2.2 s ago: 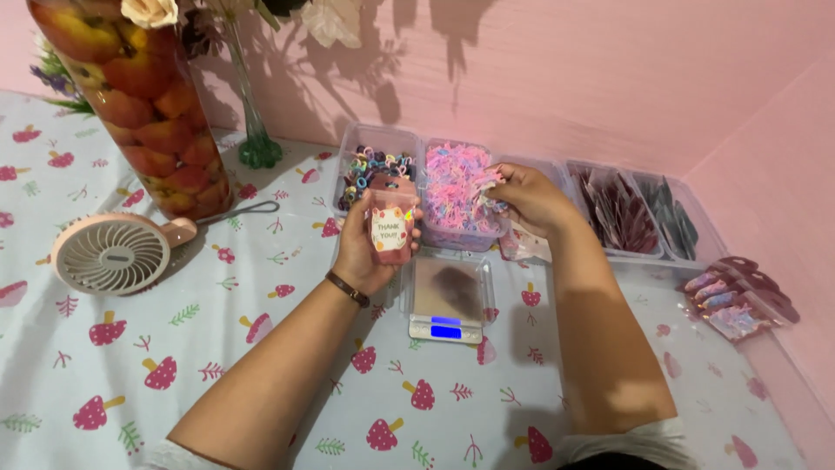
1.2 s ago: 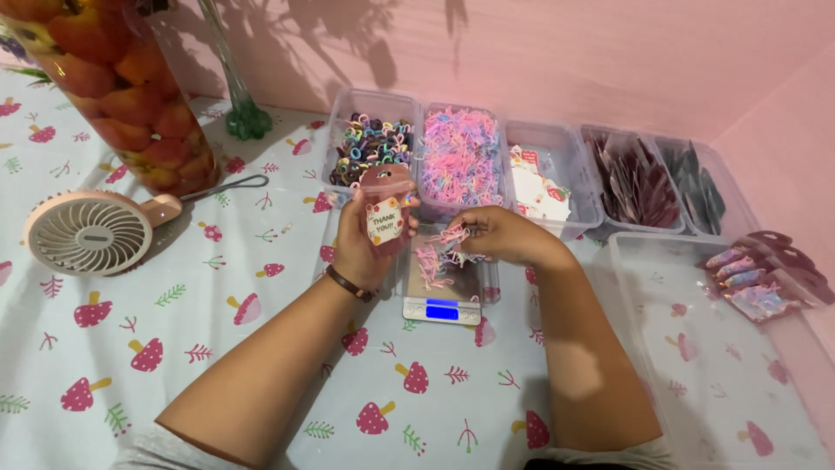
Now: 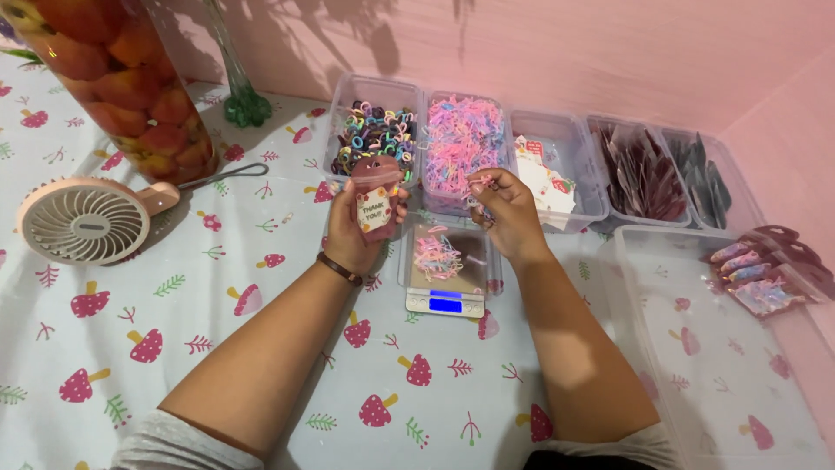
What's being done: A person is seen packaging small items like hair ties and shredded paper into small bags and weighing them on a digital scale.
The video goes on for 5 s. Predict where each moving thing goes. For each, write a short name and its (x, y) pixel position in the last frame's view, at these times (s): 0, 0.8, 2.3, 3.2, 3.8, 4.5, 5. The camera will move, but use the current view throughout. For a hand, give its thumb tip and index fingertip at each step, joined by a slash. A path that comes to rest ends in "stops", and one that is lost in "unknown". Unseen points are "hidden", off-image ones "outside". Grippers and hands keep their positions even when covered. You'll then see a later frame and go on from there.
right hand: (473, 187)/(472, 176) (459, 218)/(452, 208) (463, 209)/(455, 210) (473, 219)/(461, 214) (460, 216)/(459, 216) (472, 235)/(449, 228) (467, 225)/(456, 222)

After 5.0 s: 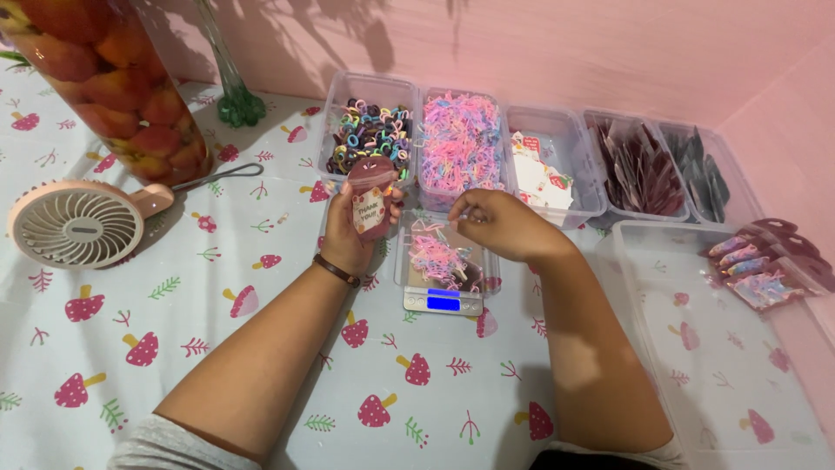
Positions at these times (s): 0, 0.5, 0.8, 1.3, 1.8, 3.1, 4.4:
left hand: (347, 182)/(393, 175) (347, 181)/(392, 174) (347, 182)/(392, 175) (348, 181)/(393, 174) (347, 182)/(393, 175) (334, 162)/(386, 152) (339, 167)/(390, 157)
right hand: (461, 224)/(451, 221) (459, 217)/(450, 228) (472, 228)/(454, 230) (465, 221)/(451, 219) (467, 208)/(459, 214) (496, 138)/(485, 128) (481, 270)/(458, 243)

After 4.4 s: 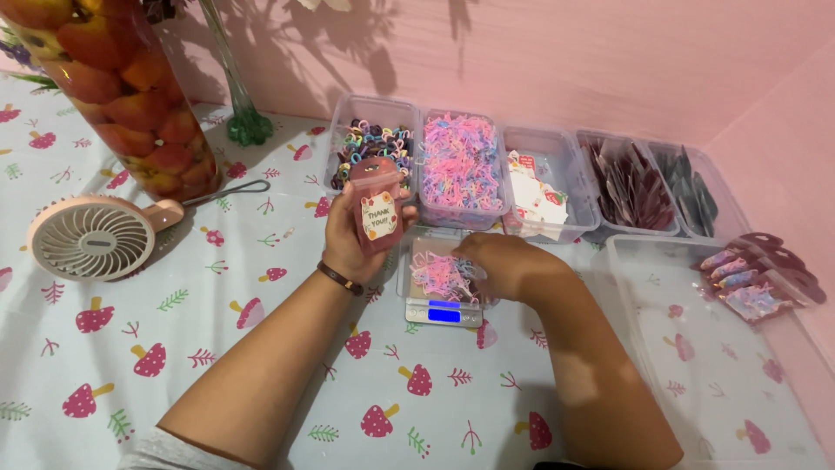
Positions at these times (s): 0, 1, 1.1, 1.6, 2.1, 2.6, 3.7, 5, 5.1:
pink pouch with thank-you label: (377, 208) (387, 212) (394, 213) (411, 226) (426, 226) (434, 238) (439, 248) (437, 263) (437, 263)
bunch of pink and pastel elastic bands: (442, 274) (434, 274) (436, 273) (438, 268) (462, 228) (458, 221) (447, 285) stops
left hand: (346, 184)/(394, 175) (361, 188)/(404, 181) (372, 190)/(410, 184) (403, 204)/(428, 195) (425, 212)/(439, 210) (442, 245)/(449, 237) (438, 254)/(452, 229) (438, 245)/(465, 240) (438, 250)/(465, 244)
right hand: (482, 283)/(459, 257) (453, 274)/(445, 259) (456, 267)/(449, 257) (457, 258)/(444, 247) (465, 237)/(455, 222) (459, 232)/(452, 211) (471, 229)/(455, 225) (481, 255)/(454, 251) (473, 271)/(448, 262)

